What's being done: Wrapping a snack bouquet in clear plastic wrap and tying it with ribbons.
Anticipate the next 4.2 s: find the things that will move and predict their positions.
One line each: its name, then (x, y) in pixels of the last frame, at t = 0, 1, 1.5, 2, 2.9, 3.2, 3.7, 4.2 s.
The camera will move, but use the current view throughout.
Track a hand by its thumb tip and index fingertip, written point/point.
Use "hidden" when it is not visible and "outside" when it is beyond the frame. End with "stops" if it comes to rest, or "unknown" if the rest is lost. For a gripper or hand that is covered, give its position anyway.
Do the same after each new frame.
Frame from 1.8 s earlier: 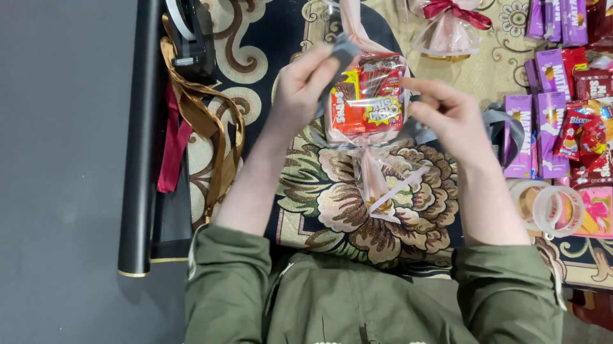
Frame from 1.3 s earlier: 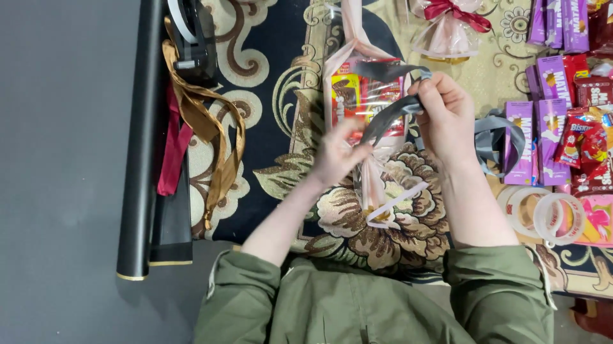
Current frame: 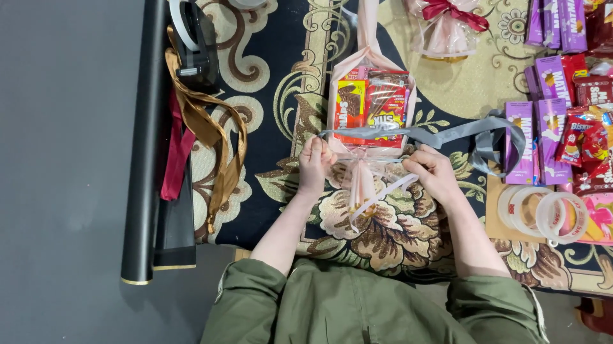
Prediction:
grey satin ribbon: (356, 143) (370, 157) (370, 159) (366, 159) (354, 158) (334, 158) (359, 167) (372, 157)
left hand: (319, 133)/(322, 151) (368, 194)/(361, 147) (371, 197)/(363, 143) (369, 191)/(360, 152) (311, 149)/(306, 132) (312, 148)/(311, 143) (360, 162)/(367, 155) (369, 162)/(378, 146)
right hand: (404, 161)/(409, 172) (402, 169)/(403, 166) (391, 171)/(390, 176) (373, 176)/(369, 176) (367, 178)/(365, 183) (368, 178)/(366, 181) (375, 171)/(369, 171) (377, 166)/(371, 161)

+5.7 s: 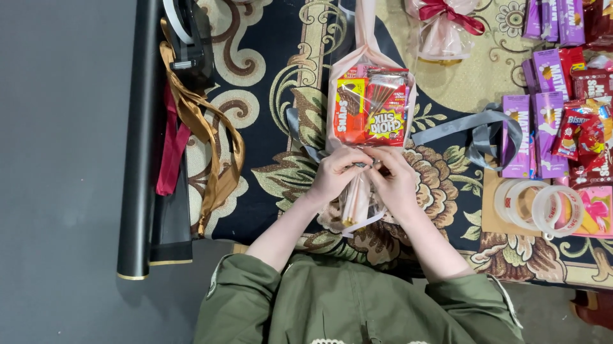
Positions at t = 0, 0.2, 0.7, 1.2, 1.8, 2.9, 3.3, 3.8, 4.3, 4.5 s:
snack bouquet in clear wrap and pink paper: (372, 108) (372, 108) (372, 108) (372, 108) (372, 108) (372, 108) (372, 108) (327, 137) (318, 147) (322, 123)
grey satin ribbon: (364, 164) (369, 161) (369, 159) (372, 163) (374, 167) (378, 169) (377, 169) (327, 56) stops
left hand: (367, 165)/(371, 161) (364, 166)/(373, 165) (363, 160)/(368, 161) (358, 164)/(357, 168) (350, 169)/(348, 176) (347, 167)/(350, 170) (342, 170)/(343, 167) (220, 140)/(224, 128) (321, 206)/(318, 189) (295, 160)/(288, 149)
right hand: (364, 165)/(365, 152) (369, 162)/(366, 151) (371, 167)/(373, 159) (421, 157)/(421, 157) (440, 160)/(434, 161) (447, 167)/(444, 166) (438, 164)/(434, 155) (337, 188)/(335, 169) (342, 107)/(336, 94) (378, 126)/(376, 110)

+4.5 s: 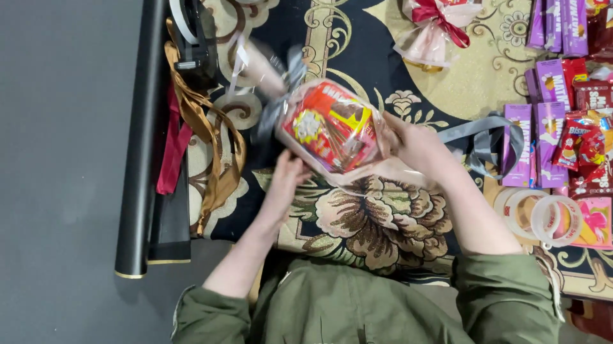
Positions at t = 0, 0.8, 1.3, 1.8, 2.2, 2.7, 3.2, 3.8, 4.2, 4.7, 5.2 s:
snack bouquet in clear wrap and pink paper: (330, 129) (349, 118) (348, 122) (356, 111) stops
grey satin ribbon: (487, 130) (487, 130) (487, 130) (493, 139) (468, 200) (399, 218) (390, 210) (388, 204) (385, 161) (385, 155) (394, 154)
left hand: (301, 164)/(294, 153) (310, 162)/(306, 148) (319, 155)/(306, 140) (305, 163)/(314, 164) (353, 275)/(357, 265) (285, 203)/(281, 208) (263, 186)/(257, 182) (267, 146)/(262, 152) (271, 126)/(269, 132) (243, 105)/(247, 110) (266, 89)/(272, 94)
right hand: (385, 132)/(383, 117) (403, 142)/(397, 133) (400, 144)/(394, 131) (434, 166)/(436, 159) (360, 270)/(362, 270) (414, 223)/(416, 229) (411, 204)/(423, 210) (426, 189)/(429, 186) (409, 132)/(418, 131) (454, 128)/(459, 129) (473, 61)/(472, 57)

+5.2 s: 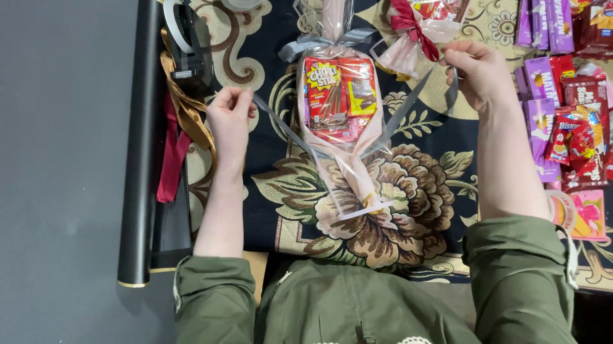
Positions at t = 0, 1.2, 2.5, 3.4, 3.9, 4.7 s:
grey satin ribbon: (374, 146) (366, 148) (359, 116) (353, 112) (343, 126) (340, 132)
left hand: (250, 93)/(255, 97) (306, 130)/(305, 132) (332, 102)/(337, 98) (347, 106)/(345, 124) (349, 124)/(345, 125) (310, 123)/(318, 112)
right hand: (447, 55)/(446, 52) (353, 186)/(375, 182) (341, 88)/(338, 79) (369, 120)/(364, 110) (350, 141)/(361, 135) (380, 119)/(382, 114)

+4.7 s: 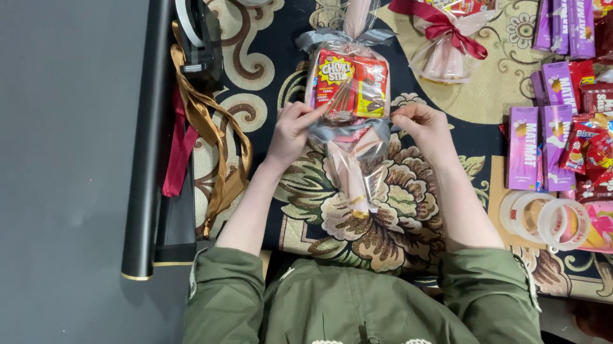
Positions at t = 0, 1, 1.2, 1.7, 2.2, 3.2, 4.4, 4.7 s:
snack bouquet in clear wrap and pink paper: (349, 96) (349, 96) (349, 96) (347, 101) (350, 99) (362, 106) stops
grey satin ribbon: (351, 131) (350, 138) (350, 144) (338, 150) (338, 149) (356, 152) stops
left hand: (320, 121)/(329, 110) (319, 149)/(322, 151) (300, 152)/(299, 157) (278, 145)/(266, 161) (277, 132)/(270, 145) (329, 148)/(314, 135) (330, 128)/(316, 137) (342, 133)/(330, 143)
right hand: (392, 120)/(394, 115) (414, 123)/(412, 117) (416, 122)/(413, 115) (417, 143)/(408, 141) (415, 162)/(398, 159) (392, 157)/(397, 144) (382, 157)/(383, 178) (359, 175)/(376, 171)

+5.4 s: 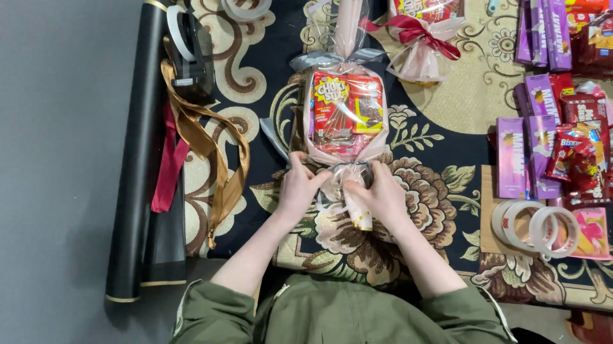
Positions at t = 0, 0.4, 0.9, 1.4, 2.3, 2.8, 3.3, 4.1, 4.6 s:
grey satin ribbon: (345, 166) (343, 167) (339, 165) (339, 169) (344, 167) (364, 145) (340, 157) (343, 144) (336, 165)
left hand: (335, 178)/(312, 163) (310, 163)/(310, 163) (292, 151)/(291, 155) (278, 150)/(284, 152) (301, 137)/(301, 140) (367, 162)/(372, 150) (352, 150)/(362, 144) (307, 149)/(309, 130) (270, 154)/(270, 159)
right hand: (342, 184)/(365, 171) (374, 174)/(370, 169) (376, 177)/(380, 180) (383, 183)/(386, 185) (390, 189)/(392, 187) (365, 142)/(363, 130) (369, 159)/(366, 152) (372, 158)/(373, 156) (377, 175)/(377, 174)

